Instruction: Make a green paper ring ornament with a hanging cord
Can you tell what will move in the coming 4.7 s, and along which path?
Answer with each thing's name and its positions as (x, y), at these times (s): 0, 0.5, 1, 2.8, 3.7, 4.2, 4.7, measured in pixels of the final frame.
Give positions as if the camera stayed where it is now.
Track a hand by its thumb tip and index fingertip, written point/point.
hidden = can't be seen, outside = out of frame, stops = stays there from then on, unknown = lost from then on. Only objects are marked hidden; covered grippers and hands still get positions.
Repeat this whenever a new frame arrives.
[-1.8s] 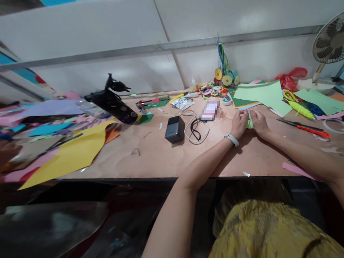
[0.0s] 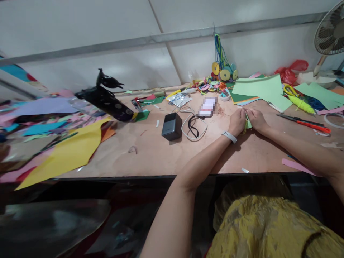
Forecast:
green paper ornament with yellow cord: (247, 122) (247, 118) (247, 115) (245, 110) (252, 116) (251, 114) (250, 113)
left hand: (244, 109)/(244, 116) (241, 107)/(242, 114) (253, 116)/(248, 107) (253, 119)/(242, 102) (252, 107)/(254, 110) (249, 105)/(249, 110) (249, 106)/(248, 107)

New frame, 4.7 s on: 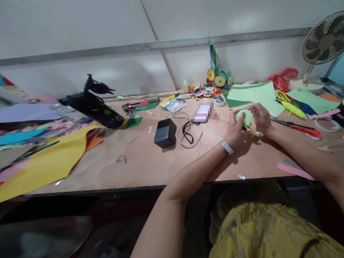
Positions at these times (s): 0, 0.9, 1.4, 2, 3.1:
left hand: (245, 112)/(243, 113) (241, 111)/(240, 120) (240, 111)/(241, 119) (240, 110)/(239, 120) (237, 112)/(239, 117)

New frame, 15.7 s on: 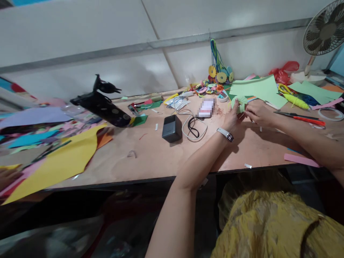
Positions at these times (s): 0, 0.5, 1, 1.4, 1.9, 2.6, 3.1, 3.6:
green paper ornament with yellow cord: (240, 103) (244, 106) (256, 119) (257, 121) (256, 125) (255, 126) (250, 117) (246, 111)
left hand: (238, 99)/(240, 100) (243, 102)/(245, 104) (259, 114)/(258, 117) (262, 116)/(259, 120) (260, 117)/(259, 118) (261, 117)/(258, 120) (252, 108)/(248, 114) (249, 104)/(245, 110)
right hand: (244, 113)/(247, 117) (250, 109)/(252, 114) (244, 106)/(248, 112) (247, 107)/(252, 109) (246, 109)/(249, 108) (246, 105)/(250, 105) (250, 97)/(252, 107) (246, 108)/(250, 112)

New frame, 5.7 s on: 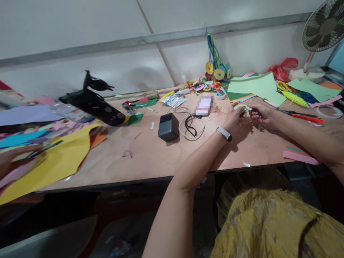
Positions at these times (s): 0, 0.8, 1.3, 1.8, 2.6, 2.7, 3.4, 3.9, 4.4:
left hand: (247, 106)/(240, 104) (246, 106)/(239, 103) (241, 105)/(238, 103) (233, 99)/(235, 101) unknown
right hand: (246, 106)/(249, 109) (246, 107)/(248, 109) (243, 107)/(247, 112) (236, 106)/(246, 120) (241, 99)/(244, 112) (240, 101)/(244, 113) (245, 98)/(246, 105) (243, 101)/(248, 110) (245, 100)/(249, 105)

